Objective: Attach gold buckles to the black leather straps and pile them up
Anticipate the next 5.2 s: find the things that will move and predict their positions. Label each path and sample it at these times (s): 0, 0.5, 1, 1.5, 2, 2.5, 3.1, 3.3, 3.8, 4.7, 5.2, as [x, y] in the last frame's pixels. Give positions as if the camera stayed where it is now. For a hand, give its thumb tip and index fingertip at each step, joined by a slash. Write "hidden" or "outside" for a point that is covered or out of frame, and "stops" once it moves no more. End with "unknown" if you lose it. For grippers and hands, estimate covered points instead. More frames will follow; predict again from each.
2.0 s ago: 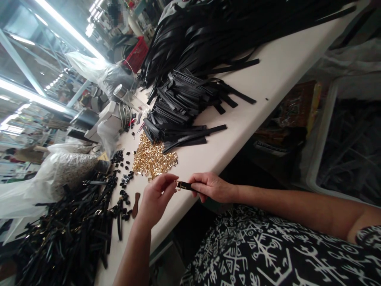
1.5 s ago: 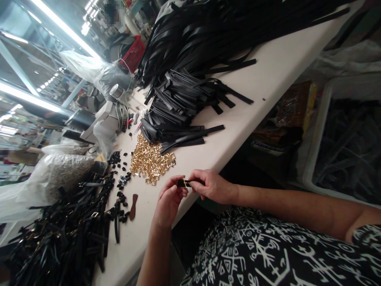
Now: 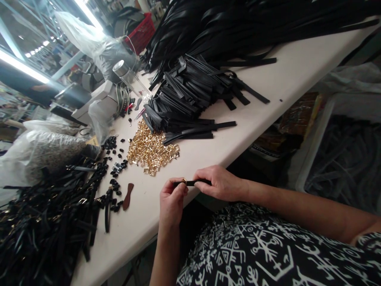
black leather strap: [192, 184] [195, 184] [197, 188] [196, 188] [197, 189] [195, 187] [191, 188] [191, 186] [194, 186] [193, 191] [176, 168]
gold buckle: [184, 183] [192, 183] [195, 192] [193, 188] [195, 192] [192, 187] [195, 186] [196, 187] [195, 186] [189, 192] [177, 177]
left hand: [185, 183]/[182, 182] [192, 185]/[189, 185] [191, 190]/[188, 191] [196, 190]/[186, 193] [194, 194]/[191, 196] [190, 187]/[187, 188] [197, 188]/[193, 188] [195, 188]/[193, 189] [193, 186]/[190, 188] [191, 195]/[190, 194] [177, 179]/[176, 179]
right hand: [197, 185]/[194, 189] [198, 187]/[197, 192] [197, 195]/[197, 197] [198, 192]/[200, 196] [199, 193]/[197, 195] [199, 193]/[195, 191] [199, 187]/[198, 190] [198, 185]/[200, 189] [200, 189]/[200, 193] [198, 188]/[199, 191] [179, 182]/[179, 179]

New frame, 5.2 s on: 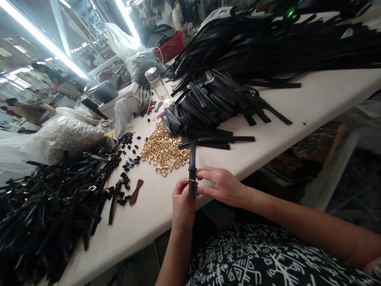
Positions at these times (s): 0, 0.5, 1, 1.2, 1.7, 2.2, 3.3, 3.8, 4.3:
black leather strap: [193, 172] [188, 160] [189, 163] [189, 162] [177, 172] [184, 171] [186, 172] [187, 180] [189, 176]
small black keeper loop: hidden hidden hidden [124, 191] [181, 189] [191, 187] [195, 184] [201, 193] [200, 187]
left hand: [192, 183]/[191, 183] [197, 187]/[198, 186] [126, 200]/[126, 196] [130, 195]/[127, 194] [180, 190]/[179, 193] [189, 189]/[187, 191] [194, 187]/[190, 187] [200, 196]/[197, 191] [200, 189]/[196, 186]
right hand: [196, 186]/[195, 183] [197, 180]/[194, 179] [201, 179]/[202, 183] [200, 177]/[202, 183] [193, 190]/[195, 195] [198, 188]/[201, 194] [200, 187]/[207, 190] [208, 192]/[211, 195] [204, 189]/[208, 194]

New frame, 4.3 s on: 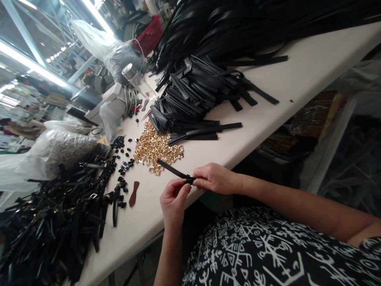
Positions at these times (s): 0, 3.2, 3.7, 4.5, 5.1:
black leather strap: [221, 127] [221, 127] [213, 126] [196, 184] [199, 195]
left hand: [189, 184]/[185, 181] outside [155, 195]/[154, 186] [179, 184]/[178, 178] [186, 191]/[183, 191]
right hand: [194, 183]/[198, 187] [196, 149]/[192, 146] [216, 132]/[213, 126] [205, 177]/[209, 184] [197, 199]/[196, 193]

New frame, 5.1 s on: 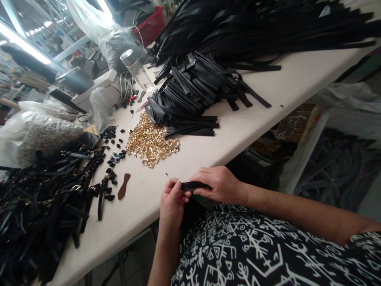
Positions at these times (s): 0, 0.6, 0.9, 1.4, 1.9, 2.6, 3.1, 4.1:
black leather strap: [195, 186] [221, 159] [222, 162] [214, 189] [207, 191] [213, 182] [212, 185] hidden
left hand: [182, 182]/[178, 183] [183, 183]/[186, 179] [212, 190]/[209, 190] [208, 197]/[205, 198] [205, 194]/[203, 195] [195, 196]/[197, 199] [194, 186]/[197, 194] [136, 165]/[140, 168]
right hand: [193, 190]/[192, 184] [214, 158]/[206, 167] [221, 154]/[208, 156] [210, 195]/[207, 190] [208, 193]/[210, 193] [211, 185]/[213, 185] [208, 190]/[205, 183] unknown

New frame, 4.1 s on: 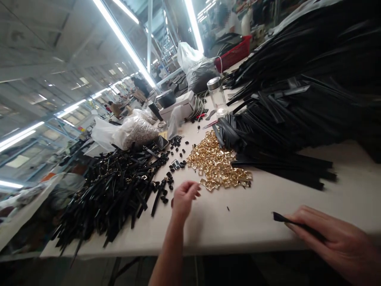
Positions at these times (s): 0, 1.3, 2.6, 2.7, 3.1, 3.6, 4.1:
black leather strap: hidden [292, 250] [278, 253] [276, 244] [282, 221] [283, 223] [284, 224]
left hand: [199, 184]/[200, 188] [277, 241]/[264, 229] [258, 243]/[253, 242] [236, 229]/[234, 230] [170, 188]/[170, 189] [204, 184]/[207, 182] [203, 177]/[205, 178]

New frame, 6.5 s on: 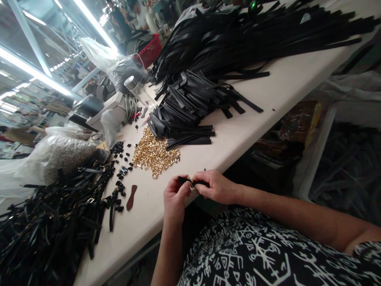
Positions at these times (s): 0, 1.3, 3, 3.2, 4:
black leather strap: [195, 183] [188, 185] [187, 194] [183, 199] [182, 193]
gold buckle: [190, 181] [189, 184] [187, 191] [186, 193] [179, 199]
left hand: [189, 181]/[186, 178] [189, 185]/[185, 184] [191, 200]/[189, 182] [183, 205]/[183, 183] [178, 200]/[180, 201]

